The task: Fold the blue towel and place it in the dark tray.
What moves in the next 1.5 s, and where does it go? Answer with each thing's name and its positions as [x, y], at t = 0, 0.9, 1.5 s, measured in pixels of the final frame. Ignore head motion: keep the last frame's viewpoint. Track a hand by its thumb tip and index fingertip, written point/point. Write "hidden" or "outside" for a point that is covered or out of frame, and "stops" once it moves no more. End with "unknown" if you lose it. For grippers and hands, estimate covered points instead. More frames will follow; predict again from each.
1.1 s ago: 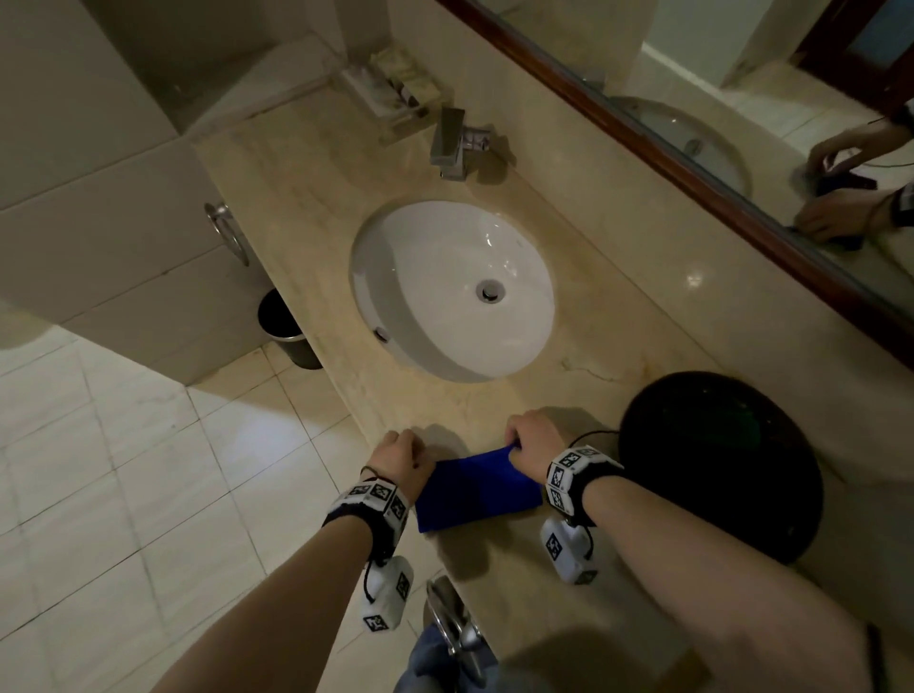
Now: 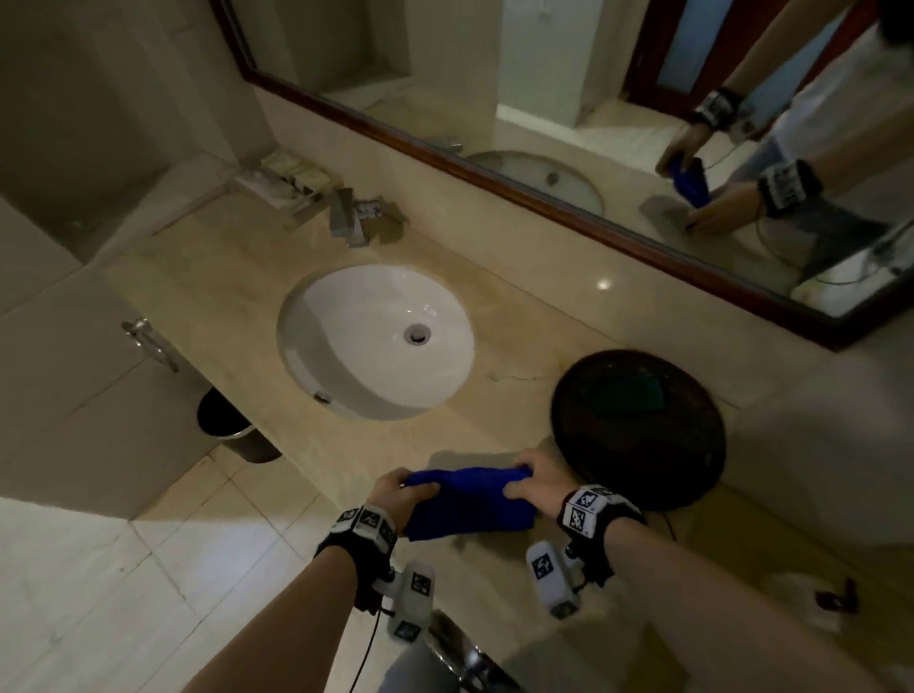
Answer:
folded blue towel: [470, 502] [627, 469] [630, 453]
left hand: [438, 487]/[429, 485] [581, 460]/[579, 454] [595, 447]/[580, 434]
right hand: [504, 491]/[507, 469] [670, 465]/[680, 444] [685, 444]/[684, 425]

